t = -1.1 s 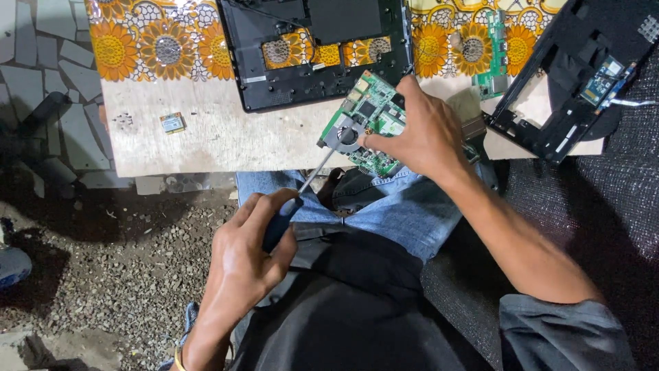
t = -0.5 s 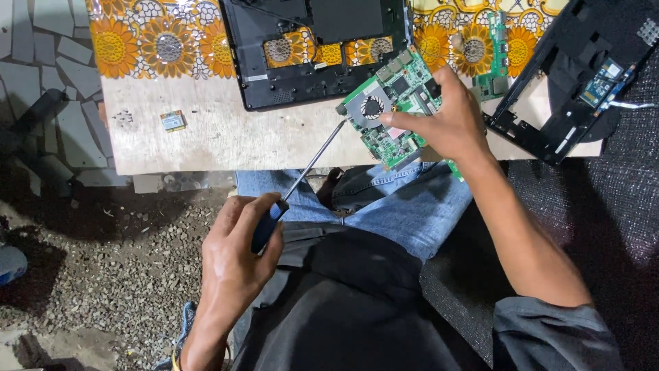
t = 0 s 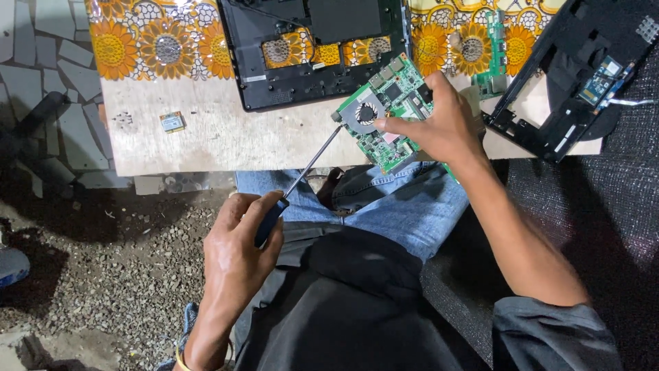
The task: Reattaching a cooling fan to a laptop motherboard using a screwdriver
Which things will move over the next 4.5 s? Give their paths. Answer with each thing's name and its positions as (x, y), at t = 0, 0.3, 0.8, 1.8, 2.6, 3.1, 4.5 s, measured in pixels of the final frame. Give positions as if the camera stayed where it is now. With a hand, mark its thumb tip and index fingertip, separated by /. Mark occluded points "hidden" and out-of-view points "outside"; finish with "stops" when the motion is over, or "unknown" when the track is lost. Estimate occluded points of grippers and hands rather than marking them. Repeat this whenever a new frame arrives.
green laptop motherboard with cooling fan: (390, 114) (389, 115) (388, 114) (386, 115) (375, 122) stops
blue-handled screwdriver: (287, 195) (285, 193) (286, 194) (300, 198) (311, 187) stops
left hand: (277, 226)/(278, 192) (277, 225)/(277, 192) (279, 225)/(273, 191) (291, 230)/(285, 195) (306, 215)/(301, 185) (305, 215)/(299, 184) (298, 211)/(299, 185)
right hand: (379, 125)/(420, 87) (380, 124)/(417, 95) (379, 123)/(420, 91) (376, 127)/(418, 92) (366, 137)/(404, 100) stops

